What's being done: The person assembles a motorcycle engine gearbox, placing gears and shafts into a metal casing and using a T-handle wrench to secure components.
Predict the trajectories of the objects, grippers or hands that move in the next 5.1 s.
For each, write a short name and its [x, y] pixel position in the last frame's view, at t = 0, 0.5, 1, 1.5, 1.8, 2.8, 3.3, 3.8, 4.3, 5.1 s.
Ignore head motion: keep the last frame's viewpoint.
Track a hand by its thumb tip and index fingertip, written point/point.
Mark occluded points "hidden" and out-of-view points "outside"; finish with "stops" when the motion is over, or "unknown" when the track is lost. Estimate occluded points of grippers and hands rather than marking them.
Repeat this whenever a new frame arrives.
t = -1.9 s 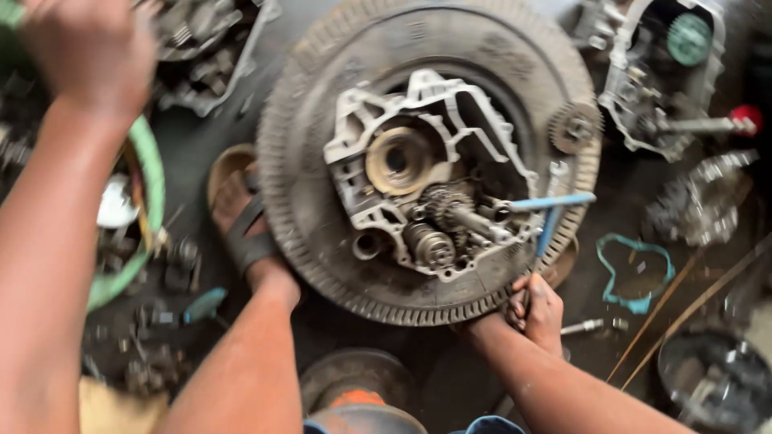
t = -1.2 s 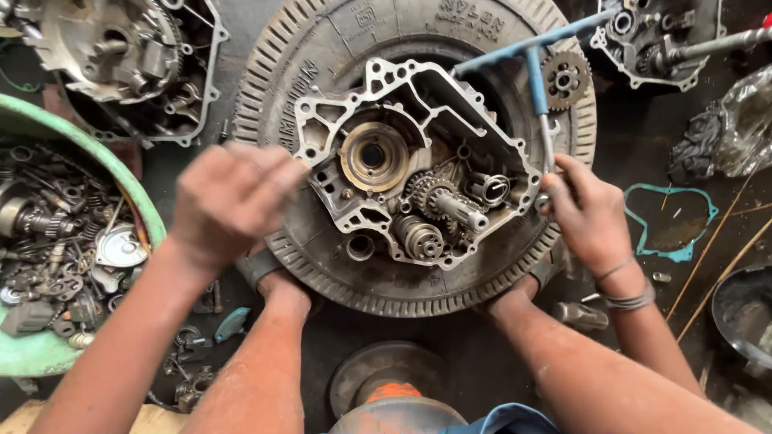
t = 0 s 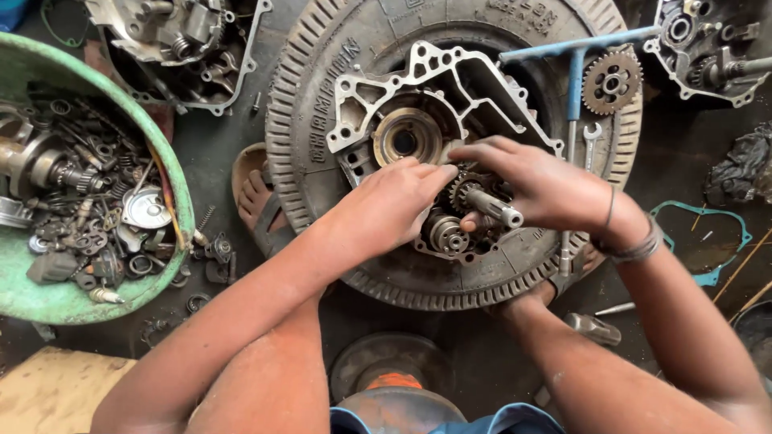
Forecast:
long splined shaft with gears: [482, 201] [476, 201] [477, 201] [481, 200] [486, 200] [486, 199] [492, 202] [485, 198] [464, 195] [566, 117]
left hand: [424, 202]/[452, 168] [416, 205]/[439, 174] [415, 210]/[437, 153] [417, 205]/[436, 152] [417, 203]/[441, 162] [421, 199]/[432, 167] [429, 205]/[448, 153] [426, 209]/[436, 157] [424, 205]/[439, 161] [437, 168]/[440, 144]
right hand: [467, 226]/[452, 150] [464, 221]/[445, 170] [462, 212]/[445, 173] [464, 240]/[445, 172] [447, 222]/[448, 168] [444, 207]/[445, 173] [447, 206]/[448, 176] [443, 212]/[450, 164] [439, 211]/[445, 165] [499, 126]/[478, 122]

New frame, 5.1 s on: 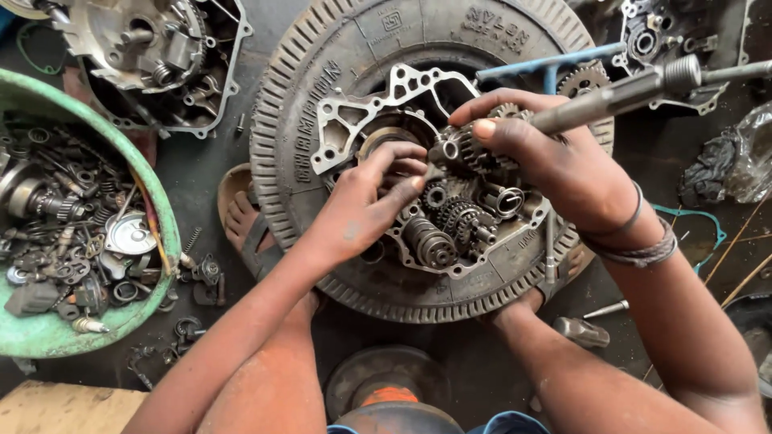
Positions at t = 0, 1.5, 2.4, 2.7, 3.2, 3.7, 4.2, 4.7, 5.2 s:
long splined shaft with gears: [549, 121] [331, 223] [327, 228] [324, 230] [349, 247] [375, 260] [375, 260] [374, 266] [370, 249]
small steel gear: hidden hidden [471, 174] [442, 179] [416, 191] [432, 213] [422, 210] [412, 223] [394, 202]
left hand: [421, 176]/[423, 150] [328, 145]/[341, 155] [324, 143]/[343, 156] [325, 148]/[345, 150] [352, 193]/[390, 127] [395, 191]/[406, 135] [382, 171]/[415, 148] [395, 199]/[424, 164] [384, 181]/[406, 157]
right hand: [482, 134]/[461, 129] [442, 193]/[458, 170] [465, 187]/[466, 167] [447, 192]/[445, 174] [424, 216]/[424, 194] [439, 240]/[423, 195] [439, 216]/[416, 189] [437, 218]/[428, 180] [442, 195]/[470, 186]

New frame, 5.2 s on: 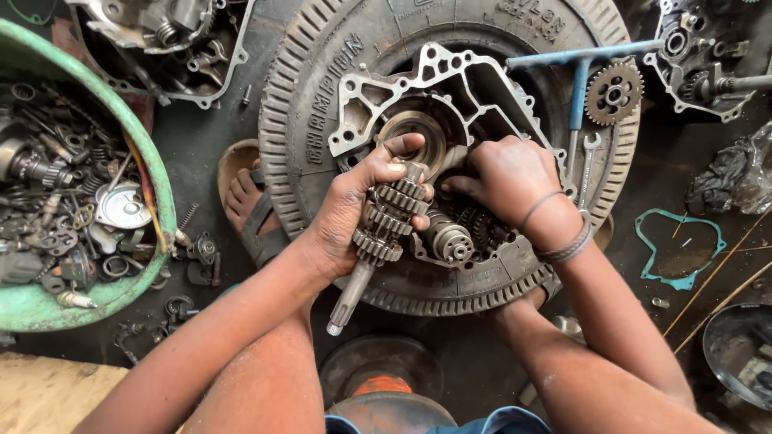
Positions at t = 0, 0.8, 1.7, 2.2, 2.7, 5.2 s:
long splined shaft with gears: [379, 239] [384, 242] [373, 269] [367, 276] [399, 228] hidden
small steel gear: [407, 190] [410, 191] [410, 239] [405, 260] hidden hidden
thin metal washer: hidden hidden [424, 219] [418, 258] hidden hidden
left hand: [399, 167]/[421, 142] [398, 169]/[427, 143] [403, 210]/[457, 173] [393, 180]/[466, 188] [392, 115]/[427, 112] [540, 166]/[539, 135]
right hand: [452, 185]/[481, 177] [483, 191]/[488, 182] [441, 239]/[440, 227] [435, 272]/[418, 240] [408, 295]/[436, 129] [664, 21]/[688, 15]

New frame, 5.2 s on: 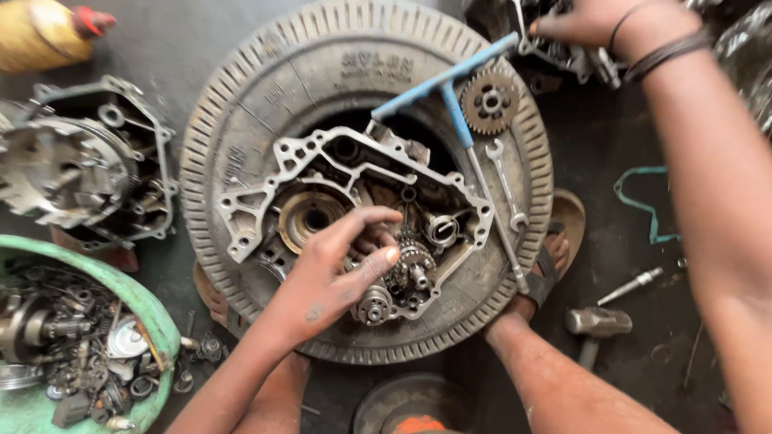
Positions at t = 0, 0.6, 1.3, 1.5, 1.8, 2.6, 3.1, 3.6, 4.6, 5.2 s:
long splined shaft with gears: hidden outside [553, 53] [558, 72] stops
left hand: [393, 255]/[394, 221] [371, 319]/[369, 275] outside outside/[316, 422] [278, 363]/[281, 323] [289, 327]/[307, 304] [285, 329]/[298, 308] [348, 338]/[345, 285] [344, 278]/[340, 277] [348, 302]/[350, 289]
right hand: [533, 31]/[557, 13] [518, 29]/outside [417, 427]/[414, 364] [405, 406]/[395, 361] [504, 285]/[500, 269] [481, 292]/[475, 272] [492, 275]/[474, 251] [421, 311]/[382, 264] [413, 287]/[389, 248] [417, 275]/[400, 244]

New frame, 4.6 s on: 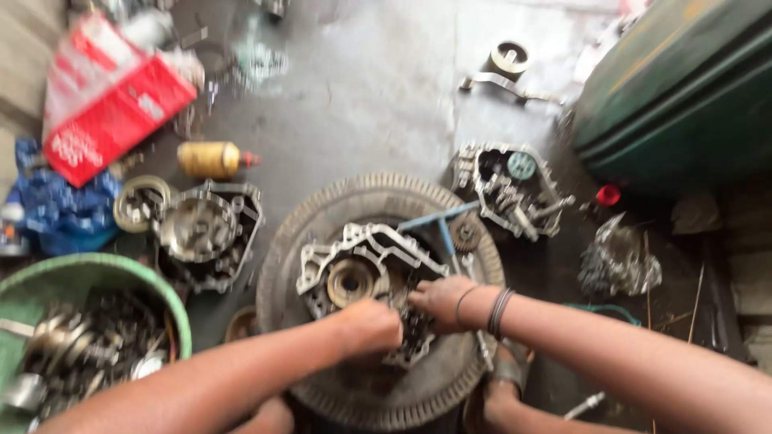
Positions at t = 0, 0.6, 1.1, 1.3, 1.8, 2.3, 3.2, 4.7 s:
left hand: [381, 335]/[378, 335] [381, 355]/[384, 346] [405, 346]/[401, 347] [409, 343]/[403, 346] [426, 345]/[424, 344] [413, 256]/[390, 228] [387, 259]/[382, 244] [396, 313]/[399, 304]
right hand: [436, 333]/[420, 306] [439, 326]/[427, 306] [439, 346]/[417, 318] [441, 347]/[429, 323] [433, 313]/[424, 308] [413, 282]/[410, 264] [596, 196]/[605, 193] [427, 350]/[405, 319]

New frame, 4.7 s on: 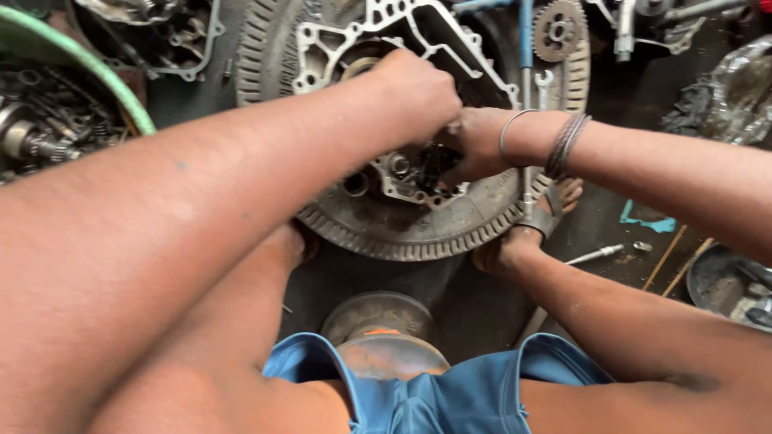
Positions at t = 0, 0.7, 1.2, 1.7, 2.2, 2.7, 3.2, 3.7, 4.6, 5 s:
dark stacked gear cluster: [439, 164] [446, 160] [442, 158] [436, 164] [440, 158] [440, 161] [446, 146] [508, 98] outside outside
left hand: [419, 137]/[425, 124] [385, 124]/[391, 114] [382, 138]/[383, 120] [354, 161]/[373, 130] [357, 161]/[381, 126] [354, 169]/[382, 129] [362, 144]/[372, 127] [410, 90]/[433, 67] unknown
right hand: [446, 190]/[425, 143] [468, 179]/[427, 138] [467, 156]/[412, 126] [467, 165]/[417, 140] [479, 165]/[423, 130] [472, 165]/[414, 131] [479, 173]/[427, 114] [540, 154]/[480, 63] unknown

